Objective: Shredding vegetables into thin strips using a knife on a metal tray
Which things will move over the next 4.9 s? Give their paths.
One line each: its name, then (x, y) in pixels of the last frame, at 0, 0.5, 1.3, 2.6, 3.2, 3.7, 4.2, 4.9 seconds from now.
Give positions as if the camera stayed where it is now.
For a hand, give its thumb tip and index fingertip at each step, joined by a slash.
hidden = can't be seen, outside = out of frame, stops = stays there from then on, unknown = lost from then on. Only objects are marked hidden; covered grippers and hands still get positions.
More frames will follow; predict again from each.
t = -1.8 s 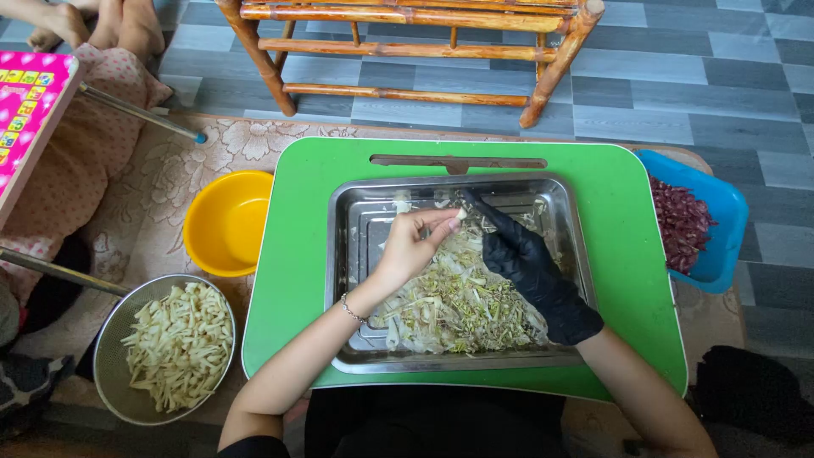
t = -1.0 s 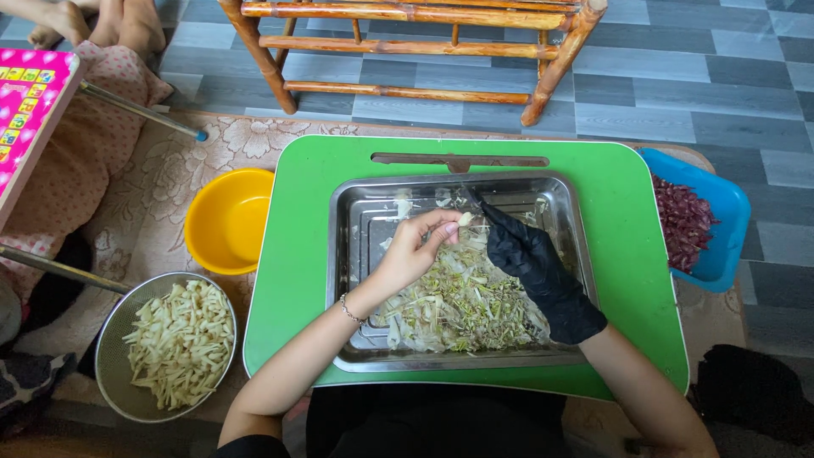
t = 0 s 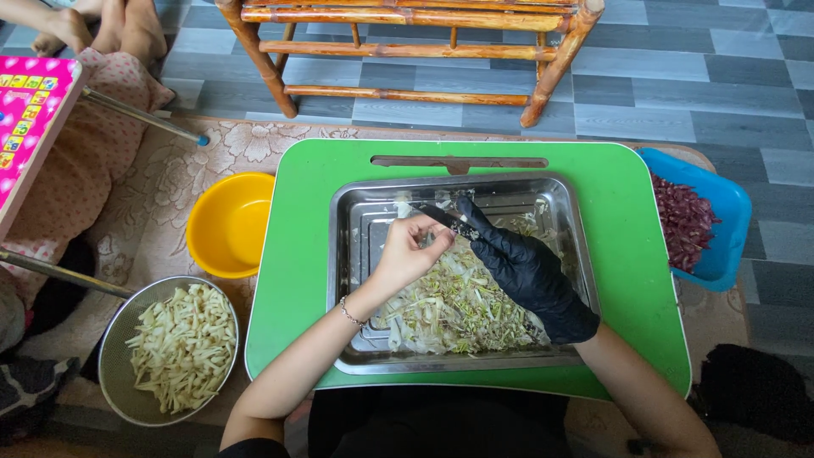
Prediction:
yellow-handled knife: (466, 230) (463, 226) (471, 229) (475, 229) (474, 229) (483, 224) (483, 228) (470, 229)
small pale vegetable piece: (453, 232) (448, 220) (451, 212) (455, 215) (455, 217) (466, 223) stops
left hand: (452, 235)/(458, 233) (448, 221)/(449, 216) (451, 222)/(457, 216) (452, 222)/(458, 218) (453, 224)/(457, 219) (460, 234)/(464, 223) stops
right hand: (469, 246)/(465, 221) (474, 240)/(462, 215) (487, 255)/(472, 230) (497, 234)/(486, 253) (494, 246)/(473, 228) (496, 243)/(480, 238) (496, 251)/(479, 227) (491, 254)/(474, 225)

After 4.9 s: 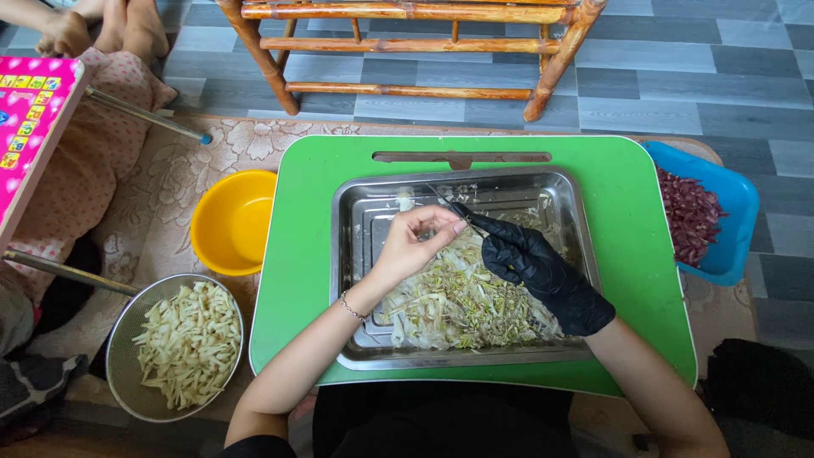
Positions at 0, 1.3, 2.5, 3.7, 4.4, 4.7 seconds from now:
yellow-handled knife: (472, 225) (464, 226) (464, 225) (487, 220) (472, 228) (471, 228)
left hand: (463, 228)/(464, 222) (468, 235)/(472, 239) (472, 236)/(474, 244) (470, 231)/(477, 227) (470, 229)/(471, 225) (467, 233)/(464, 223)

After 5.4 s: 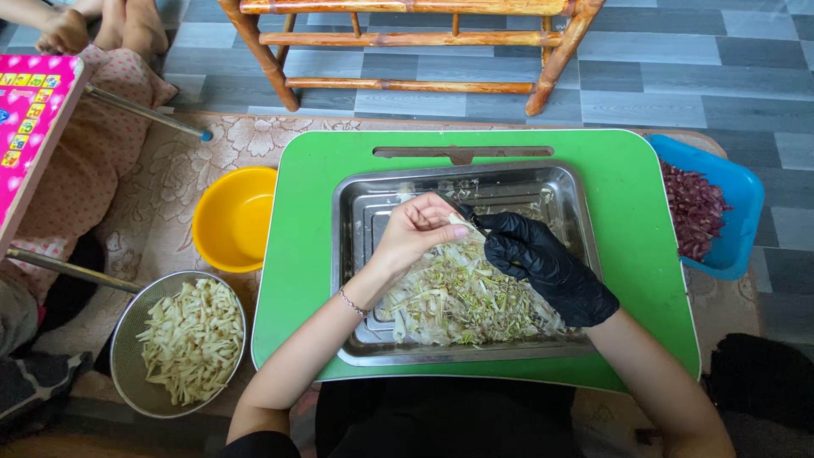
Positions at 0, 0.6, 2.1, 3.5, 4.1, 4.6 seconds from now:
yellow-handled knife: (474, 225) (476, 223) (469, 219) (495, 192) (485, 194) (472, 225)
right hand: (498, 244)/(483, 227) (501, 243)/(484, 225) (498, 241)/(480, 228) (510, 228)/(501, 208) (515, 209)/(514, 239) (495, 233)/(466, 225)

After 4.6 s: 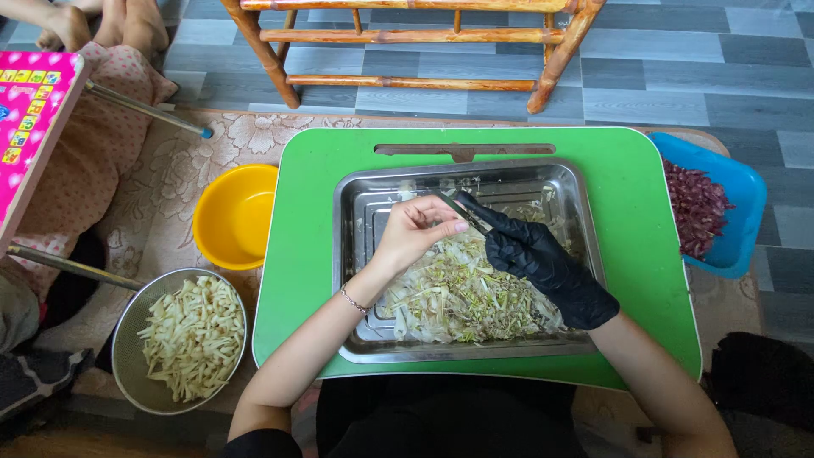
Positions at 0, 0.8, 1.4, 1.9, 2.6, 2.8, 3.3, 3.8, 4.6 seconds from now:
yellow-handled knife: (473, 223) (527, 189) (529, 191) (538, 187) (523, 190) (502, 202) (473, 210) stops
small pale vegetable piece: (460, 220) (87, 230) hidden hidden hidden hidden hidden hidden hidden
small pale vegetable piece: hidden hidden hidden hidden (490, 250) (473, 218) (465, 214) stops
left hand: (466, 227)/(463, 209) (92, 227)/(87, 222) (164, 268)/(119, 269) (478, 277)/(488, 274) (485, 261)/(492, 256) (469, 223)/(477, 218) (463, 215)/(467, 182) (468, 223)/(457, 171) (467, 222)/(453, 185)
right hand: (496, 230)/(467, 223) (534, 196)/(510, 167) (534, 193)/(505, 179) (540, 192)/(521, 214) (536, 181)/(531, 220) (525, 200)/(499, 206) (496, 234)/(481, 210) (509, 225)/(482, 225) (507, 224)/(490, 236)

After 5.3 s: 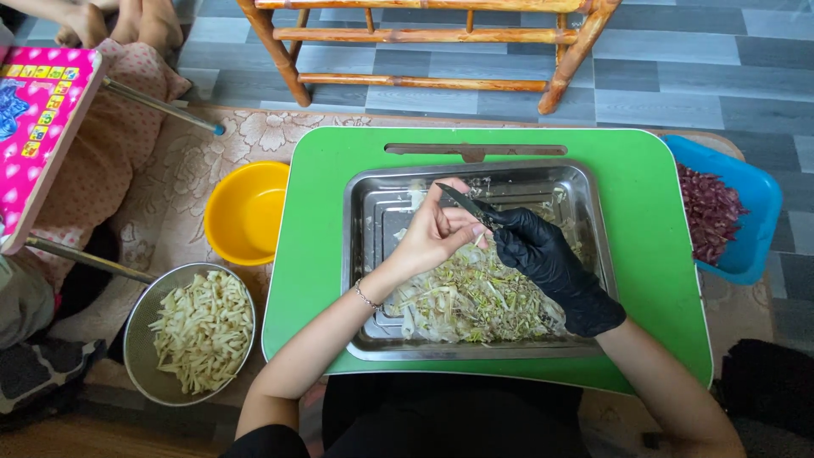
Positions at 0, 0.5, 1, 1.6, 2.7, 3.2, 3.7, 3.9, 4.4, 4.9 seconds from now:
small pale vegetable piece: (482, 232) (482, 234) (476, 226) (474, 229) (471, 228) (472, 232) (469, 227) stops
left hand: (483, 231)/(470, 189) (486, 236)/(477, 180) (474, 223)/(465, 168) (471, 230)/(465, 176) (478, 227)/(475, 178) (481, 229)/(476, 173) (476, 228)/(461, 172) (475, 226)/(460, 172) (473, 224)/(460, 175) (467, 227)/(463, 187)
right hand: (502, 236)/(493, 217) (498, 234)/(494, 216) (494, 235)/(486, 200) (484, 237)/(480, 206) (489, 238)/(487, 208) (497, 238)/(492, 214) (492, 240)/(481, 206) (491, 239)/(479, 206) (493, 239)/(478, 208) (491, 239)/(480, 217)

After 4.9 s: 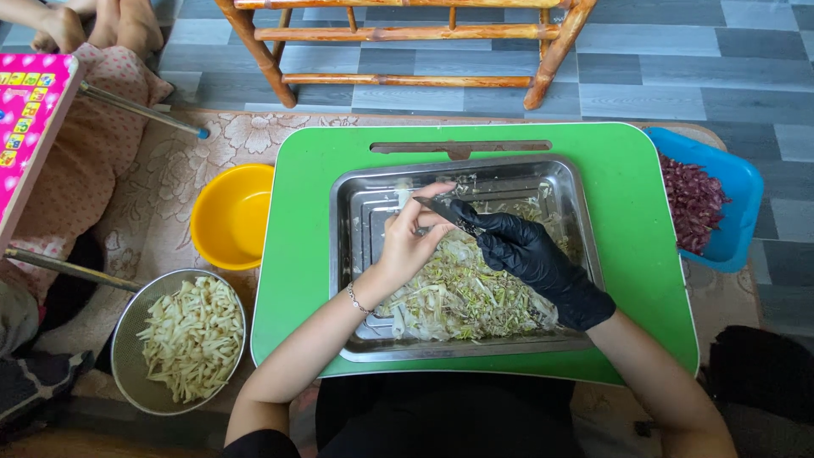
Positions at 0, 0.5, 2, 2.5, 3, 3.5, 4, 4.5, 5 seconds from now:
yellow-handled knife: (459, 221) (460, 222) (488, 211) (478, 213) (468, 215) (465, 211) (499, 208) (488, 210) (492, 203)
small pale vegetable piece: (453, 226) (456, 231) (459, 209) (449, 214) (450, 220) (455, 220) (458, 209) (458, 209) hidden
left hand: (455, 224)/(449, 184) (459, 230)/(429, 168) (465, 213)/(454, 209) (463, 215)/(463, 208) (464, 219)/(461, 216) (466, 222)/(463, 217) (460, 207)/(464, 202) (464, 209)/(471, 210) (291, 181)/(295, 172)
right hand: (479, 235)/(467, 213) (480, 239)/(471, 220) (501, 226)/(479, 214) (495, 235)/(473, 224) (492, 239)/(477, 213) (485, 237)/(482, 217) (508, 223)/(496, 192) (498, 235)/(484, 198) (511, 206)/(483, 198)

